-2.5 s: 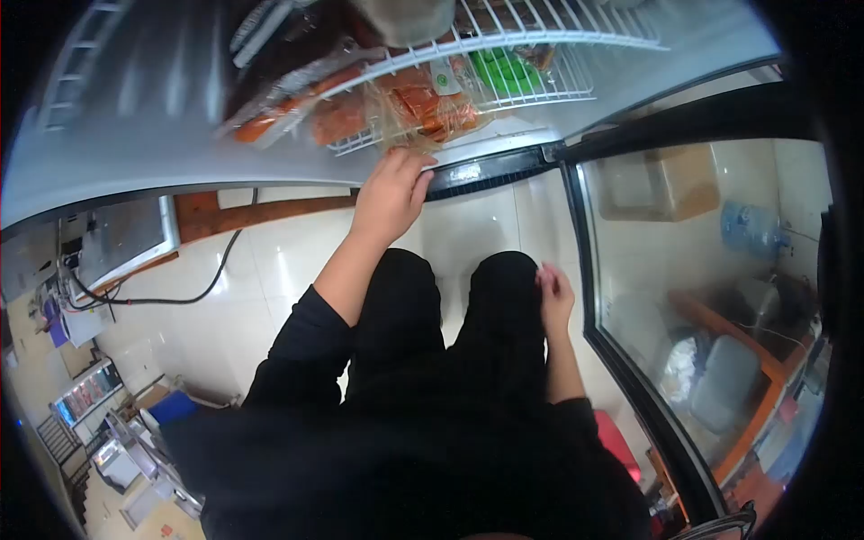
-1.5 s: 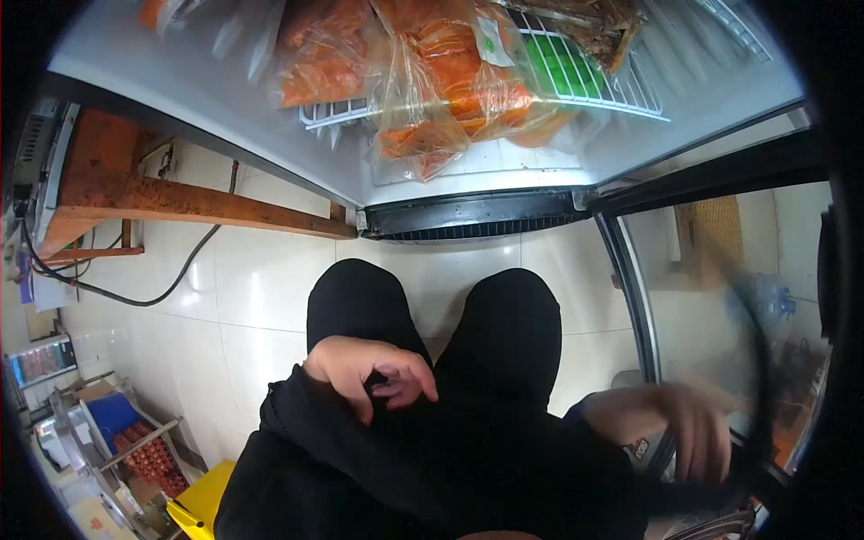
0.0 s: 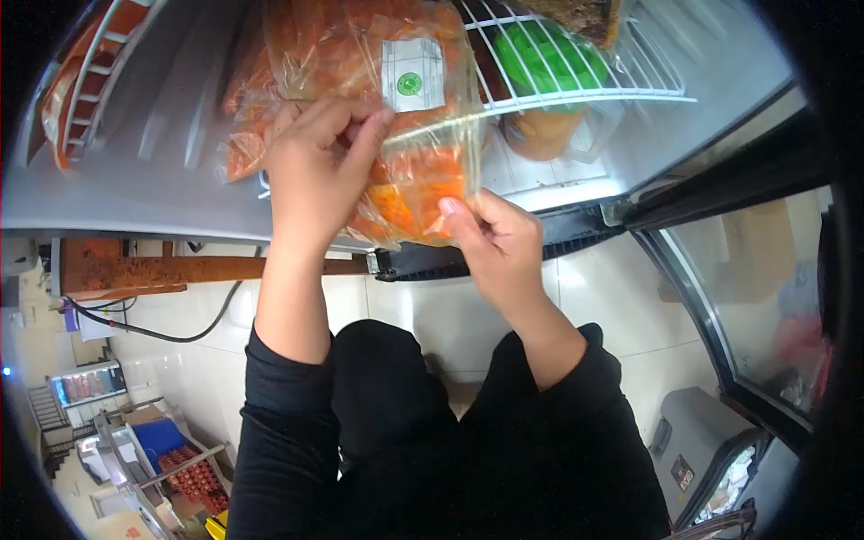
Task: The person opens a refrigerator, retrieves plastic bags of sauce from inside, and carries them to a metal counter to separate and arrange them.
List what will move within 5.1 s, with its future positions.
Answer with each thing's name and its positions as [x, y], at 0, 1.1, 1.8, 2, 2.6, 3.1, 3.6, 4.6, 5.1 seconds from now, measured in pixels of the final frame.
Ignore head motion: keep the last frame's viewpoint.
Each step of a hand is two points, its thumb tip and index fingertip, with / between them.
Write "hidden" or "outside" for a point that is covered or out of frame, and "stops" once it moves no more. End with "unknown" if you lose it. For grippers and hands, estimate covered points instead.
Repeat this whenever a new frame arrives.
large sauce bag with white and green label: [385, 108] [383, 87] [372, 116] [374, 120] [386, 8] stops
clear plastic bag of reddish packets: [374, 217] [374, 217] [374, 217] [374, 217] [418, 161] [419, 191] [403, 187] [310, 251] [310, 251]
clear plastic bag of orange sauce packets: [250, 115] [250, 115] [250, 115] [250, 115] [250, 115] [250, 115] [250, 115] [237, 112] [230, 111]
left hand: [385, 121]/[374, 122] [380, 98]/[381, 108] [327, 103]/[340, 106] [337, 110]/[322, 84] [339, 186]/[313, 167] [379, 209]/[366, 193] [345, 246]/[344, 227] unknown
right hand: [447, 210]/[446, 199] [474, 159]/[483, 190] [420, 155]/[417, 142] outside/[391, 0] [413, 179]/[417, 168] [455, 264]/[433, 257] [363, 218]/[365, 179] unknown

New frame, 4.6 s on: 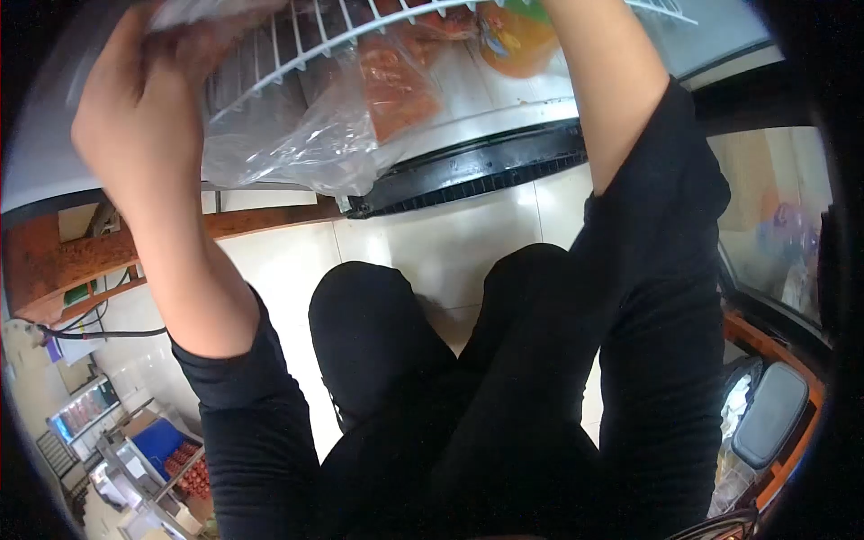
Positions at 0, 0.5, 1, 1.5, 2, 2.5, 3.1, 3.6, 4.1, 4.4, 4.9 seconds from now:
clear plastic bag of orange sauce packets: [177, 30] [162, 17] [193, 7] [165, 12] [196, 44] [138, 35] [157, 52] stops
bunch of orange sauce packets: hidden hidden hidden hidden hidden [215, 7] [167, 197] [207, 391] [234, 301] [250, 245] [223, 309]

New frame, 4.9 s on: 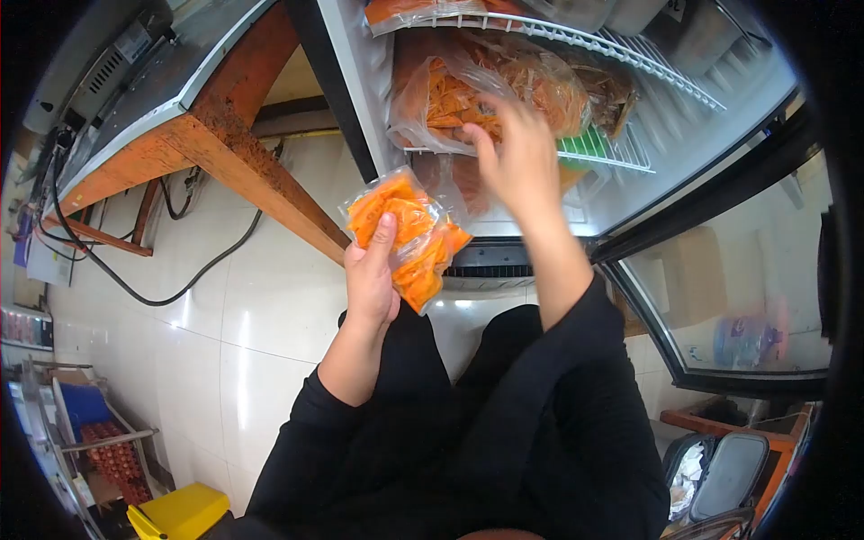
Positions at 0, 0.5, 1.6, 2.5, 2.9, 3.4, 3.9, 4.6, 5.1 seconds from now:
bunch of orange sauce packets: [408, 239] [406, 230] [415, 238] [346, 258] [377, 251] [405, 240] [334, 261] [361, 269] [373, 266]
joined pair of orange sauce packets: hidden hidden hidden hidden hidden hidden hidden [489, 106] [522, 103]
left hand: [384, 216]/[397, 199] [379, 214]/[399, 198] [395, 217]/[405, 203] [297, 229]/[317, 199] [356, 238]/[353, 213] [394, 243]/[392, 214] [309, 244]/[311, 221] [337, 252]/[334, 225] [351, 250]/[346, 222]
right hand: [470, 137]/[477, 120] [484, 237]/[477, 230] [552, 91]/[538, 75] [464, 249]/[477, 244] [472, 257]/[472, 246] [442, 221]/[453, 208] [469, 107]/[464, 95] [488, 101]/[501, 94] [543, 71]/[550, 69]

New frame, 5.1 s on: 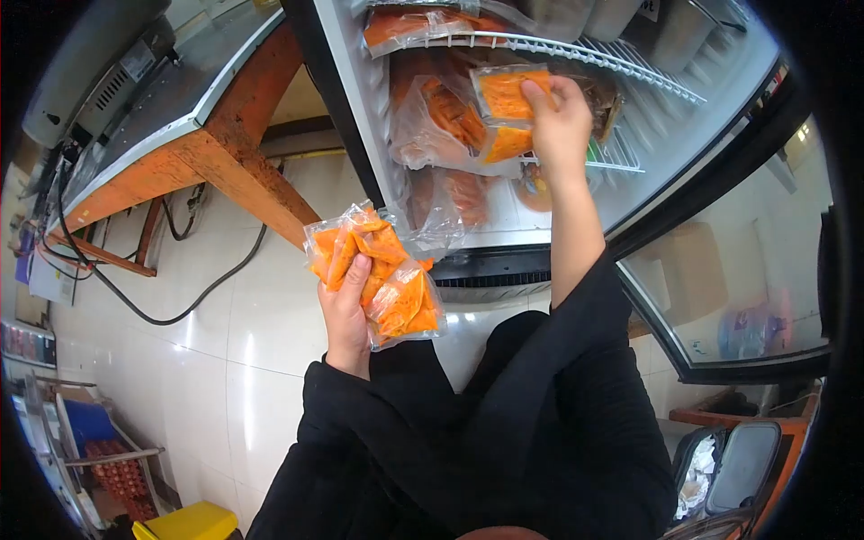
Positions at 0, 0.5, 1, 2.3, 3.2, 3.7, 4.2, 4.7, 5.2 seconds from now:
bunch of orange sauce packets: [378, 273] [410, 253] [411, 252] [401, 246] hidden hidden hidden hidden hidden
left hand: [357, 257]/[351, 232] [376, 250]/[382, 222] [394, 246]/[386, 226] [348, 249]/[378, 225] outside unknown
right hand: [527, 82]/[534, 80] [434, 217]/[448, 210] [493, 146]/[510, 128] [508, 268]/[504, 271] unknown

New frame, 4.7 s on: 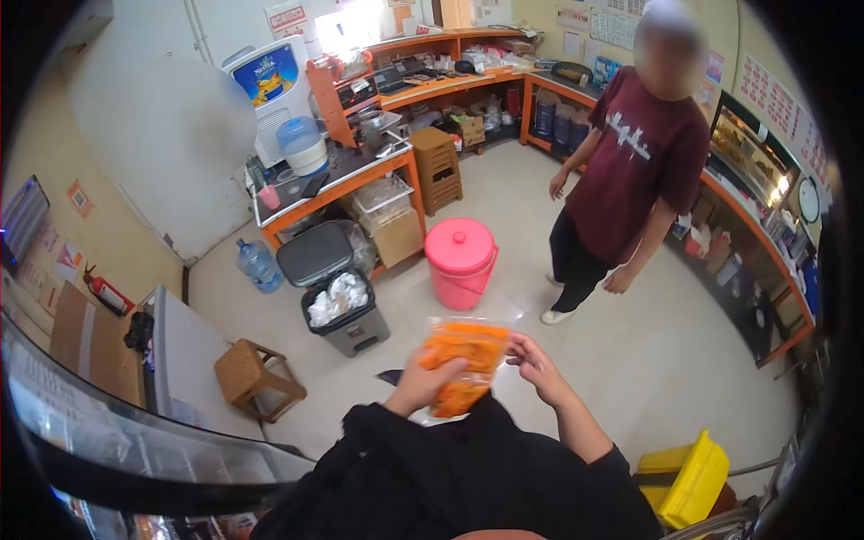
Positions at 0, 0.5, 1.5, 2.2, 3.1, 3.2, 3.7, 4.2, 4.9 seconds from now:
bunch of orange sauce packets: [459, 364] [660, 260] [719, 125] [683, 95] [629, 70] [625, 66] [605, 51] [610, 62] [627, 98]
left hand: [459, 362]/[460, 340] [593, 304]/[595, 286] [686, 145]/[691, 150] [665, 118]/[668, 122] [619, 52]/[615, 45] [617, 53]/[613, 46] [603, 52]/[604, 49] [605, 54]/[606, 54] [618, 108]/[623, 104]
right hand: [516, 363]/[505, 340] [610, 303]/[611, 289] [706, 204]/[703, 206] [675, 138]/[674, 139] [628, 101]/[629, 105] [624, 98]/[626, 100] [610, 96]/[611, 98] [613, 90]/[613, 93] [638, 104]/[638, 101]

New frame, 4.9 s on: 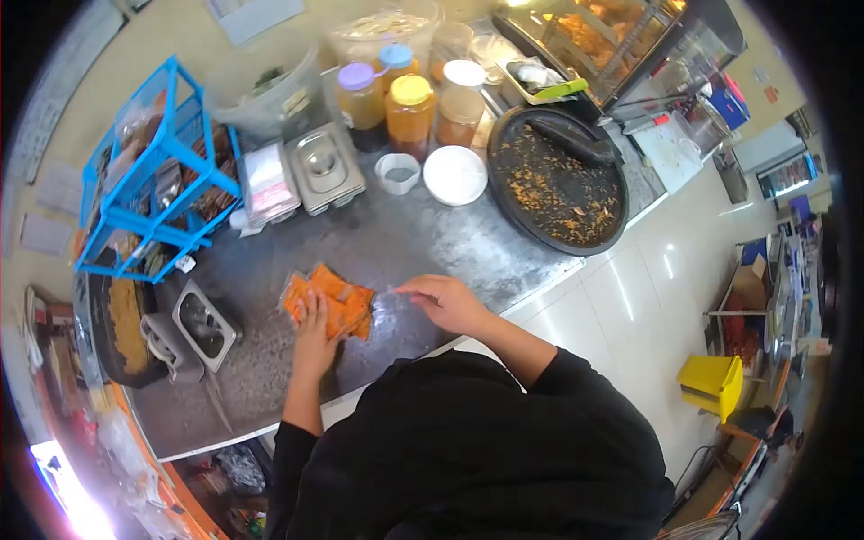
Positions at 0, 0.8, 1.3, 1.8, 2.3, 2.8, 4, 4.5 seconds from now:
joined pair of orange sauce packets: hidden [287, 294] [484, 408] [610, 466] [597, 470] [504, 487] [349, 472] [394, 438]
left hand: [343, 338]/[320, 296] [266, 274]/[260, 271] [483, 400]/[488, 392] [610, 467]/[616, 455] [614, 472]/[628, 440] [515, 467]/[502, 469] [343, 445]/[343, 434] [373, 402]/[387, 405]
right hand: [415, 297]/[400, 288] [464, 334]/[455, 321] [496, 424]/[515, 395] [620, 478]/[629, 457] [605, 462]/[602, 459] [517, 487]/[513, 479] [349, 450]/[366, 444] [391, 404]/[393, 402]

